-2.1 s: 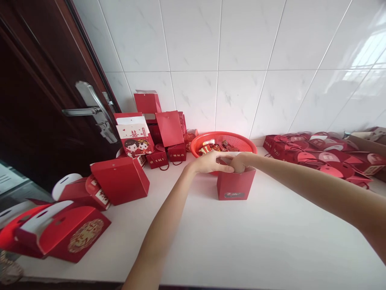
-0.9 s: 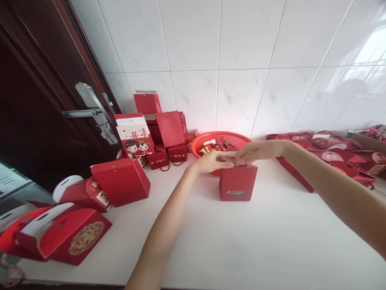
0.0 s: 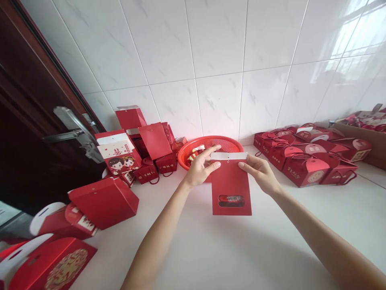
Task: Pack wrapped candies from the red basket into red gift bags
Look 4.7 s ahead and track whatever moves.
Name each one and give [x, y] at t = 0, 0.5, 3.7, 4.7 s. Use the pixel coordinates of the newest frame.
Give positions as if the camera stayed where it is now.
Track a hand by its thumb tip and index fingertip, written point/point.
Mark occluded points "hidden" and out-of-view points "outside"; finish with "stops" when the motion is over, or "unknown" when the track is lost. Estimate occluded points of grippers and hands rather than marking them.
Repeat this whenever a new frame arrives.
red gift bag with oval window and white lining: [106, 202] [106, 202] hidden [205, 200]
left hand: [220, 162]/[221, 146] [227, 167]/[232, 159] unknown
right hand: [239, 162]/[237, 167] [243, 163]/[240, 162] [216, 211]/[211, 203] [213, 209]/[213, 193]

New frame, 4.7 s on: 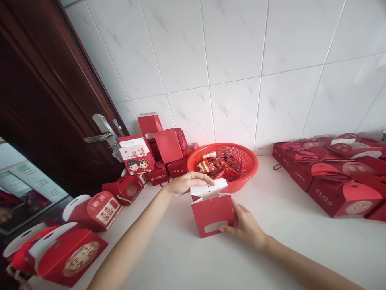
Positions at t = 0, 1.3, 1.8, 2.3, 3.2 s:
red gift bag with oval window and white lining: [212, 211] [203, 215] [202, 215] [201, 216] [199, 219]
left hand: [208, 184]/[212, 186] [231, 178]/[231, 173] [229, 166]/[231, 153] [215, 173]/[217, 173] [218, 188]/[225, 168]

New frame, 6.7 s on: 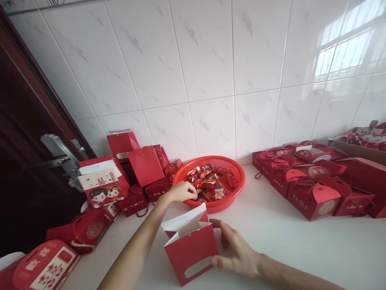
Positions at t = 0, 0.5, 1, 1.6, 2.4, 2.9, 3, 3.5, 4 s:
handful of red wrapped candies: hidden hidden hidden [215, 169] [214, 173] [224, 162] stops
left hand: [196, 198]/[196, 201] [200, 207]/[204, 200] unknown
right hand: [212, 264]/[208, 227] [217, 188]/[217, 184] [219, 196]/[214, 186] [218, 166]/[220, 164] [217, 170]/[217, 168] [223, 160]/[223, 162] stops

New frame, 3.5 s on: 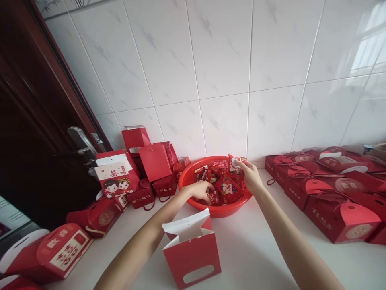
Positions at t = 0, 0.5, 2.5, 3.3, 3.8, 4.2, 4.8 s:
handful of red wrapped candies: [235, 164] [234, 166] [227, 167] stops
left hand: [210, 204]/[215, 195] [212, 181]/[213, 172] [203, 196]/[205, 187] [204, 179]/[214, 177] [212, 178]/[215, 170] [209, 184]/[211, 184] [210, 185]/[211, 183]
right hand: [234, 159]/[234, 162] [232, 159]/[232, 162] [228, 172]/[227, 163] [226, 171]/[227, 165] stops

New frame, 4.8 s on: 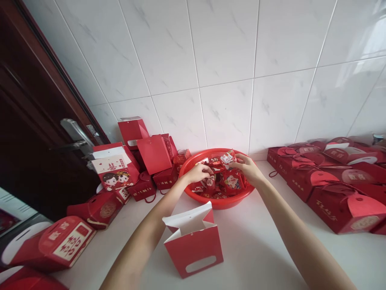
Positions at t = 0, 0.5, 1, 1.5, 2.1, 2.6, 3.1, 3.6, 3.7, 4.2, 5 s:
left hand: [210, 177]/[212, 176] [224, 158]/[224, 155] [215, 194]/[219, 191] [215, 197]/[212, 196] [223, 193]/[228, 189] [217, 167]/[213, 167] [210, 161]/[213, 158] [215, 166]/[218, 165] [216, 165]/[217, 165] [217, 167]/[212, 164] [215, 203]/[227, 200]
right hand: [227, 163]/[228, 158] [226, 162]/[230, 156] [227, 161]/[231, 156] [226, 162]/[230, 157] [226, 161]/[230, 157] [229, 157]/[233, 156] [231, 154]/[231, 155] [230, 157]/[229, 156] [230, 157]/[228, 157] [227, 162]/[225, 159] [230, 159]/[231, 155]

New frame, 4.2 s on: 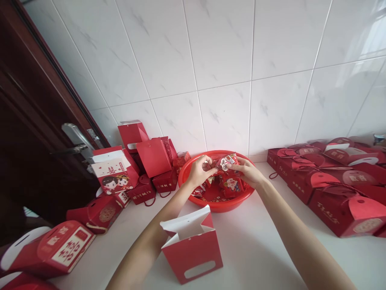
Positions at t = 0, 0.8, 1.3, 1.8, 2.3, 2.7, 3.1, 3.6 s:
handful of red wrapped candies: [226, 164] [229, 160] [229, 161] [230, 161] [232, 158] [224, 159] stops
small red wrapped candy: hidden hidden hidden hidden [213, 168] [197, 167] [192, 169] [191, 171]
left hand: [217, 169]/[211, 166] [215, 206]/[227, 203] [220, 195]/[227, 187] [215, 201]/[222, 199] [219, 171]/[216, 172] [197, 171]/[198, 168] [188, 171]/[188, 165] [193, 175]/[187, 159]
right hand: [226, 164]/[225, 161] [229, 161]/[231, 158] [229, 161]/[231, 158] [228, 162]/[231, 158] [232, 156]/[233, 157] [226, 155]/[227, 157] [227, 153]/[223, 152] [227, 151]/[221, 148]

